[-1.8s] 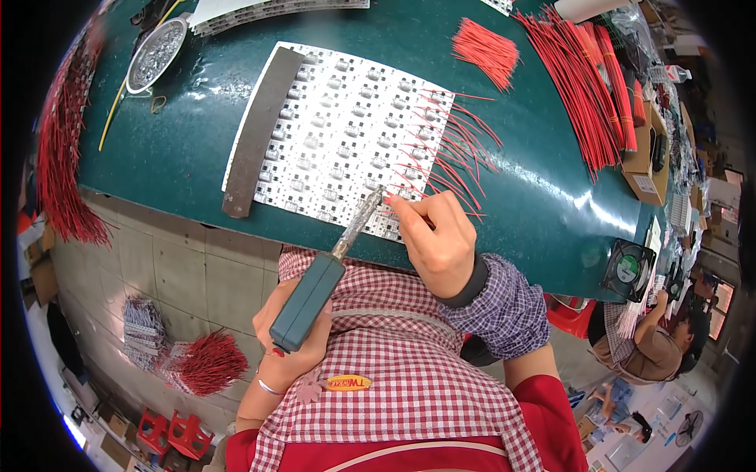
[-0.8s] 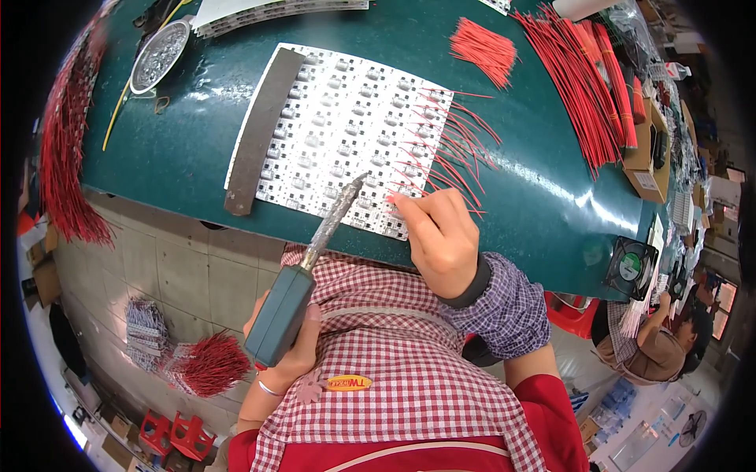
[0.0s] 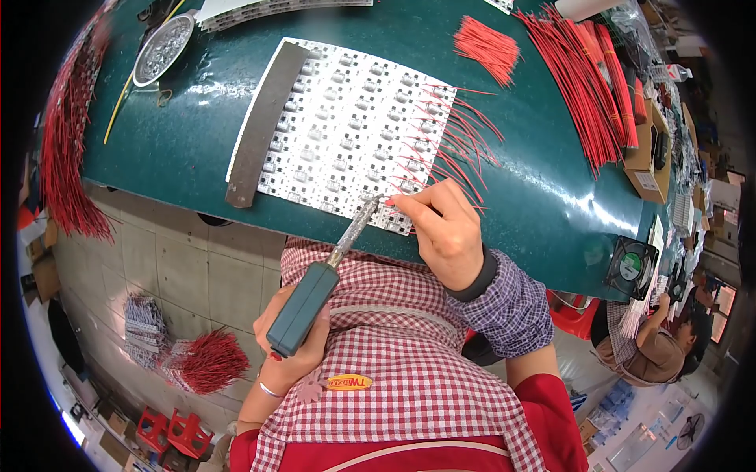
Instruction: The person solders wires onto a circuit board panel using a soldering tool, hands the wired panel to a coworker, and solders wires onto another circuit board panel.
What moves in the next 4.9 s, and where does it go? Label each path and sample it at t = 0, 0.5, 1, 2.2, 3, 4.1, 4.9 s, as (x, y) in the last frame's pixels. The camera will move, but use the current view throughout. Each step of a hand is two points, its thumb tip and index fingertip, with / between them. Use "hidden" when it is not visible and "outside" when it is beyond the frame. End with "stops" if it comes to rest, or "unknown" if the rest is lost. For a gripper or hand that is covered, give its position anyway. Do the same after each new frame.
teal soldering gun: (317, 283) (320, 283) (304, 289) (305, 294) stops
small bunch of short red wires: (392, 202) (392, 203) (392, 202) hidden (387, 219) stops
left hand: (320, 310)/(315, 295) (322, 309)/(317, 299) (315, 317)/(307, 301) (314, 318)/(309, 307) (316, 323)/(309, 309) stops

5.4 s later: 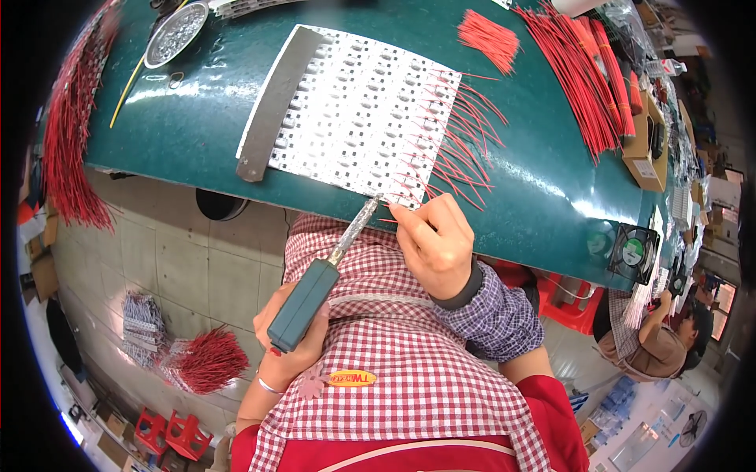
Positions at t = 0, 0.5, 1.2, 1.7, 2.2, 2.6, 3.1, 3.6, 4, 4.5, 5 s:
teal soldering gun: (315, 281) (319, 280) (282, 285) (297, 278) (289, 285) (290, 283) (299, 274) (290, 286) (283, 282) (296, 273) (300, 266)
small bunch of short red wires: (391, 211) (382, 211) (369, 211) (362, 203) (363, 204) (372, 203) (369, 197) (368, 197) (386, 181) (373, 182) (372, 181)
left hand: (321, 308)/(313, 293) (321, 308)/(315, 297) (299, 309)/(289, 292) (303, 303)/(296, 289) (301, 307)/(294, 295) (302, 310)/(293, 295) (304, 300)/(298, 285) (302, 307)/(296, 293) (299, 305)/(290, 287) (306, 299)/(297, 281) (305, 292)/(302, 278)

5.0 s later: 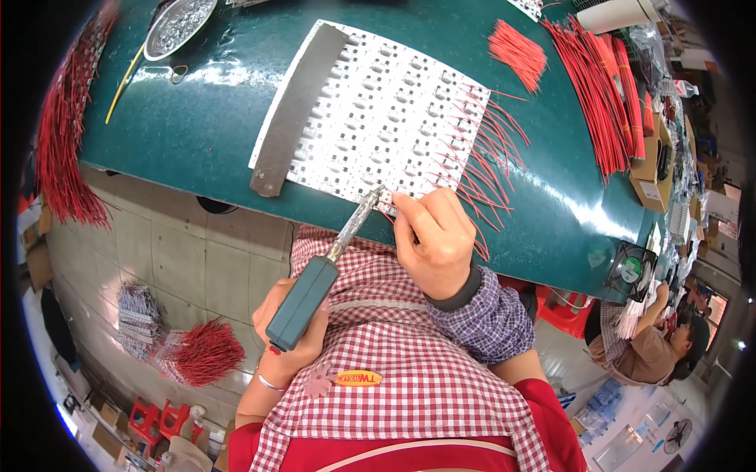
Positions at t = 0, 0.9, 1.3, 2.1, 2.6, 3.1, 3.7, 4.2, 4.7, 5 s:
teal soldering gun: (314, 277) (275, 260) (286, 248) (291, 264) (309, 282) (315, 279) (313, 282) (311, 281) (318, 280) (305, 292)
small bunch of short red wires: hidden hidden (509, 53) (424, 174) (397, 192) stops
left hand: (319, 303)/(316, 290) (302, 282)/(287, 254) (311, 272)/(297, 245) (314, 287)/(301, 271) (320, 309)/(311, 291) (324, 306)/(316, 288) (322, 304)/(317, 291) (321, 305)/(313, 287) (324, 302)/(321, 291) (318, 304)/(313, 290)
right hand: (406, 214)/(402, 195) (521, 108)/(523, 96) (510, 62)/(513, 62) (456, 178)/(442, 165) (426, 202)/(414, 186) (426, 202)/(411, 186) unknown

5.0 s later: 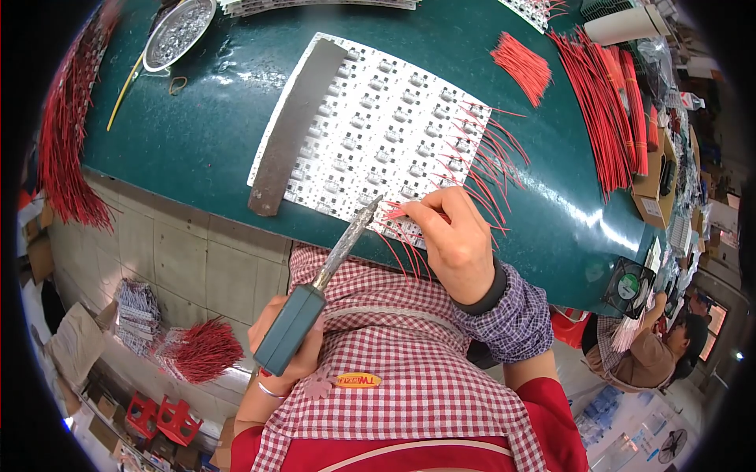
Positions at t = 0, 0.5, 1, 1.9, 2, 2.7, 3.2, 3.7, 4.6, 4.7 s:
teal soldering gun: (301, 304) (300, 299) (297, 287) (300, 277) (293, 274) (320, 260) (336, 254) (289, 257) (304, 268) (304, 268)
small bunch of short red wires: (396, 212) (413, 218) (391, 205) (397, 203) (446, 189) (539, 125) (561, 131) (408, 202) (392, 201) (392, 202)
left hand: (315, 316)/(310, 304) (313, 319)/(304, 301) (308, 310)/(301, 293) (310, 304)/(303, 287) (309, 302)/(301, 284) (318, 287)/(304, 267) (338, 280)/(326, 256) (308, 292)/(300, 271) (309, 297)/(302, 280) (309, 297)/(303, 280)
right hand: (429, 222)/(414, 206) (443, 229)/(429, 212) (415, 219)/(410, 202) (425, 217)/(420, 202) (466, 205)/(460, 187) (551, 130)/(554, 134) (571, 133)/(570, 129) (433, 214)/(423, 198) (407, 216)/(404, 200) (407, 216)/(404, 199)

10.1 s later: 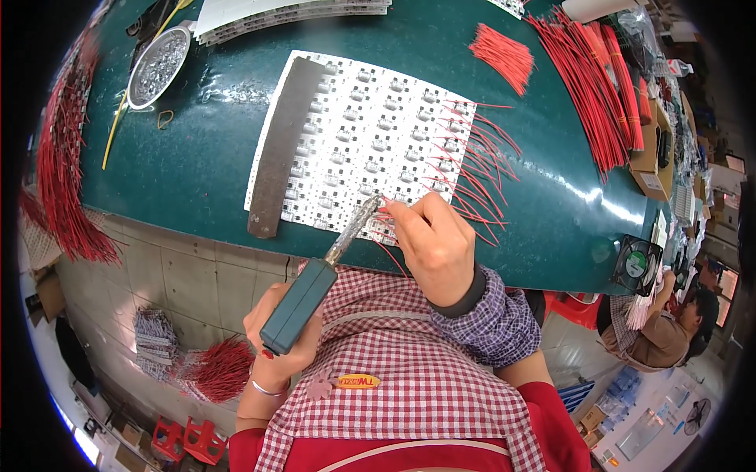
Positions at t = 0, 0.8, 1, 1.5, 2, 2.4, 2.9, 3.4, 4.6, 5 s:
teal soldering gun: (312, 280) (309, 281) (299, 270) (337, 264) (315, 240) (274, 237) (235, 279) (194, 350) (170, 416) (171, 423)
small bunch of short red wires: (384, 210) (387, 211) (384, 196) (431, 225) (523, 140) hidden hidden hidden hidden hidden
left hand: (317, 305)/(308, 291) (315, 310)/(308, 294) (306, 304)/(297, 286) (342, 295)/(325, 273) (327, 272)/(303, 251) (294, 267)/(271, 252) (257, 293)/(231, 281) (204, 333)/(188, 329) (158, 388)/(151, 383) (158, 395)/(155, 390)
right hand: (404, 221)/(396, 204) (408, 225)/(400, 207) (402, 214)/(393, 194) (445, 227)/(435, 221) (536, 146)/(525, 131) (519, 82)/(511, 73) (513, 75)/(506, 63) (174, 181)/(151, 182) (181, 77)/(167, 41) outside

